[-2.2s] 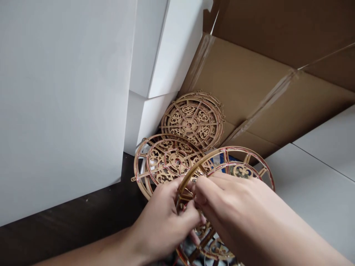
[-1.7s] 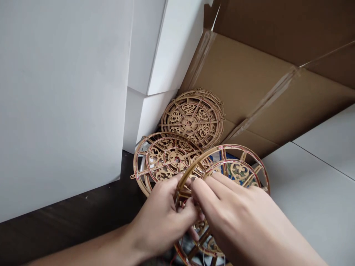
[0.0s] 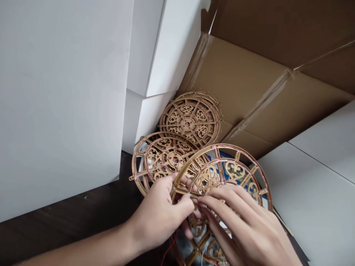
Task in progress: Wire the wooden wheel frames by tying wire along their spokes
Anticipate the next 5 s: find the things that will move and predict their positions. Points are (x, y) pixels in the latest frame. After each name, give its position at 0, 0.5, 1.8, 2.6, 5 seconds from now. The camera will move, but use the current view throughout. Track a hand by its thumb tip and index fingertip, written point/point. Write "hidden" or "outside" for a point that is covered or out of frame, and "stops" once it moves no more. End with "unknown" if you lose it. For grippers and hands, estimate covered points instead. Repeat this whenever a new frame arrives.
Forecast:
ornate golden wheel frame with wires: (221, 209) (223, 209) (217, 213) (227, 215) (227, 199)
left hand: (201, 200)/(199, 191) (200, 199)/(197, 189) (204, 203)/(198, 193) (201, 195)/(204, 189) (191, 171)/(185, 162)
right hand: (211, 209)/(200, 202) (222, 218)/(206, 202) (224, 208)/(207, 209) (213, 200)/(212, 209) unknown

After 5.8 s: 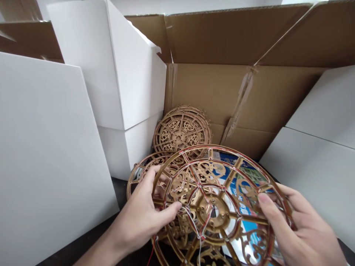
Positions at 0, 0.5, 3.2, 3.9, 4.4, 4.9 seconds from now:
ornate golden wheel frame with wires: (214, 212) (213, 214) (214, 214) (213, 217) (213, 222) (205, 220)
left hand: (179, 198)/(170, 167) (182, 202)/(173, 172) (180, 200)/(190, 159) (182, 204)/(188, 161) (177, 210)/(188, 183) (178, 208)/(189, 184)

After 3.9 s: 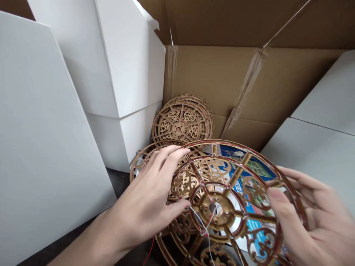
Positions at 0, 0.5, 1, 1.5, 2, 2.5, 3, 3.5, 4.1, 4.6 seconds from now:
ornate golden wheel frame with wires: (216, 209) (217, 214) (209, 213) (202, 214) (202, 213) (204, 213) (202, 212) (198, 216) (195, 216) (195, 218)
left hand: (183, 196)/(190, 151) (178, 203)/(189, 174) (179, 201)/(191, 175) (179, 200)/(189, 176) (180, 212)/(191, 180) (173, 223)/(194, 174) (170, 220)/(194, 176) (168, 223)/(193, 175) (167, 220)/(192, 177) (167, 219)/(192, 180)
right hand: (270, 192)/(277, 171) (271, 189)/(274, 173) (245, 206)/(259, 181) (196, 223)/(194, 217) (194, 216)/(196, 216) (194, 223)/(187, 215) (192, 221)/(182, 213) (180, 225)/(172, 215) (180, 222)/(174, 214) (180, 222)/(173, 214)

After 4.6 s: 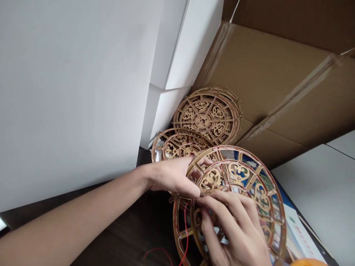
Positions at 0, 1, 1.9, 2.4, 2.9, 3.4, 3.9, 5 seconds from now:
left hand: (199, 202)/(225, 174) (206, 204)/(222, 168) (199, 203)/(221, 171) (198, 199)/(219, 167) (202, 201)/(219, 165) (199, 199)/(219, 168) (197, 198)/(218, 170) (197, 201)/(221, 171)
right hand: (207, 208)/(201, 200) (228, 214)/(231, 213) (205, 213)/(204, 202) (212, 211)/(210, 201) (214, 213)/(211, 204) (213, 211)/(209, 203) (213, 209)/(210, 200) (213, 213)/(211, 206)

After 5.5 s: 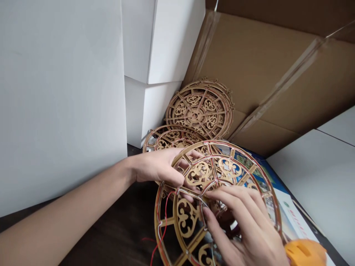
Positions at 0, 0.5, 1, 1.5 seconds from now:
right hand: (209, 206)/(207, 198) (217, 210)/(206, 201) (216, 212)/(206, 200) (213, 212)/(206, 200)

